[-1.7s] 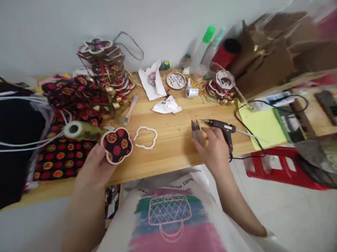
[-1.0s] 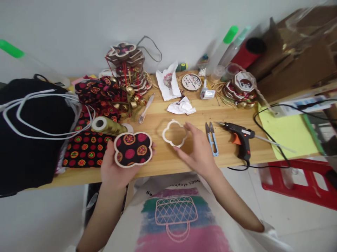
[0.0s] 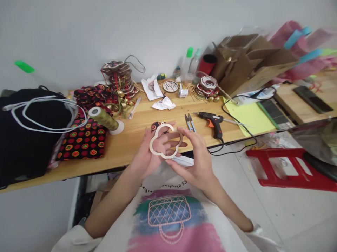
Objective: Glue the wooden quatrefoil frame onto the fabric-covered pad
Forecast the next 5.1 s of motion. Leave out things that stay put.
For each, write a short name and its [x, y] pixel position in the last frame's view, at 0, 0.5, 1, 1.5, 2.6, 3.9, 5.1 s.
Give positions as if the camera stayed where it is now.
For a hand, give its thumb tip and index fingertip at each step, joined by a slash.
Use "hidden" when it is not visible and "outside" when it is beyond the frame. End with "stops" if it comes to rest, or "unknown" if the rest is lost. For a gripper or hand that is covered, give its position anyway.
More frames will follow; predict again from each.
wooden quatrefoil frame: [166, 141] [135, 138] [137, 131] [147, 107] [147, 138] [141, 142] [142, 142]
black hot glue gun: [212, 120] [213, 119] [213, 119] [226, 124] [182, 120] [178, 116] [178, 116]
left hand: [151, 120]/[176, 124] [121, 132]/[134, 123] [125, 122]/[138, 116] [136, 98]/[154, 100] [152, 133]/[170, 135] [147, 135]/[165, 137] [146, 134]/[165, 137]
right hand: [166, 160]/[180, 129] [207, 124]/[220, 127] [205, 123]/[217, 125] [213, 135]/[224, 135] [180, 130]/[187, 126] [180, 126]/[183, 122] [181, 126]/[184, 121]

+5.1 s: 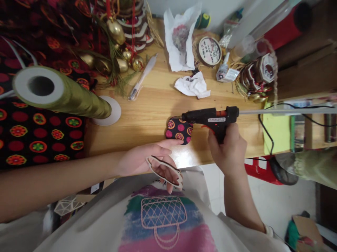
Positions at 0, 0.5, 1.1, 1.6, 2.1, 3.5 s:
wooden quatrefoil frame: [164, 173] [164, 185] [163, 197] stops
black hot glue gun: [213, 118] [212, 127] [211, 128] [210, 134] [215, 140] [203, 128]
left hand: [169, 151]/[184, 143] [175, 169]/[191, 159] [177, 182]/[192, 170] [173, 186]/[191, 181] [173, 185]/[190, 186] [173, 186]/[191, 188]
right hand: [210, 132]/[218, 128] [209, 140]/[215, 135] [209, 141]/[215, 141] [209, 146]/[214, 145] [214, 150]/[217, 148] [197, 141]/[210, 144]

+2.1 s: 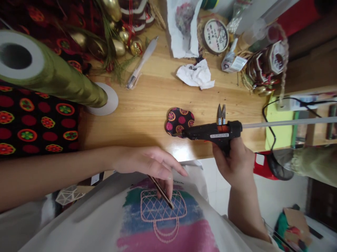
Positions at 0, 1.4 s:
black hot glue gun: [217, 133] [206, 121]
right hand: [216, 144]/[219, 142] [198, 135]/[212, 137]

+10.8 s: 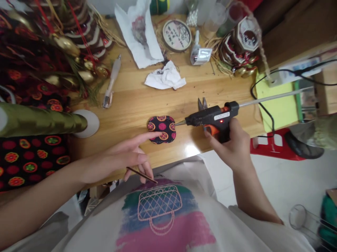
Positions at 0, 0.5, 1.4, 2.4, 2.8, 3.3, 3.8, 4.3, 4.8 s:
wooden quatrefoil frame: [142, 175] [121, 172] [120, 155] [124, 143] [144, 158] [151, 163] [162, 129] stops
black hot glue gun: [216, 116] [188, 114] [207, 110] [222, 99] stops
left hand: [151, 156]/[158, 136] [127, 154]/[148, 160] [112, 123]/[140, 149] [122, 111]/[141, 142] [142, 127]/[157, 155] [155, 126]/[161, 158] [156, 152]/[148, 117] [156, 143]/[153, 117] [155, 141]/[154, 118]
right hand: [207, 132]/[225, 133] [193, 128]/[194, 123] [200, 128]/[213, 127] [215, 109]/[226, 107] [180, 164]/[194, 118] [161, 177]/[155, 144] [168, 145]/[169, 116] [168, 144]/[166, 116] [168, 145]/[166, 114]

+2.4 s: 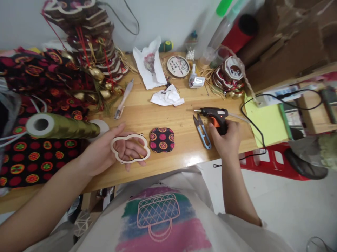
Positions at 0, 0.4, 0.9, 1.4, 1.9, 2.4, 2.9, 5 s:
black patterned fabric-covered pad: [162, 139] [162, 139] [162, 139] [162, 139] [162, 139] [162, 139] [162, 139] [171, 146]
wooden quatrefoil frame: [130, 148] [145, 163] [151, 168] [163, 139] [162, 139] [162, 139] [162, 139] [171, 146]
left hand: [132, 123]/[144, 149] [146, 136]/[157, 161] [157, 136]/[160, 165] [156, 158]/[151, 128] [156, 151]/[156, 128] [155, 149]/[156, 129] [156, 151]/[156, 127] [168, 132]/[183, 147]
right hand: [209, 124]/[220, 122] [176, 169]/[188, 131] [159, 182]/[156, 151] [167, 154]/[169, 128] [167, 153]/[167, 128] [167, 153]/[166, 127] [166, 155]/[171, 125] [168, 167]/[177, 118]

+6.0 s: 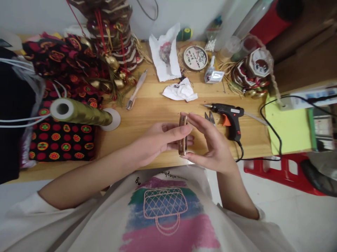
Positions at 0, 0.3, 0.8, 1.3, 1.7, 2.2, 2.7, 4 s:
black patterned fabric-covered pad: [183, 135] [186, 132] [191, 161] [195, 162] [207, 140] [199, 130] [155, 127] [173, 132]
wooden quatrefoil frame: [185, 135] [189, 132] [193, 163] [196, 164] [207, 142] [200, 132] [155, 128] [173, 133]
black hot glue gun: [229, 115] [229, 115] [229, 115] [229, 115] [229, 115] [229, 115] [225, 113] [258, 115]
left hand: [195, 125]/[192, 132] [207, 138]/[193, 124] [202, 188]/[201, 159] unknown
right hand: [181, 157]/[191, 112] [187, 166]/[195, 107] [205, 166]/[194, 160] [209, 167]/[198, 163] [215, 149]/[213, 140] [222, 138]/[226, 125] [228, 128]/[229, 127] [262, 125]/[261, 121]

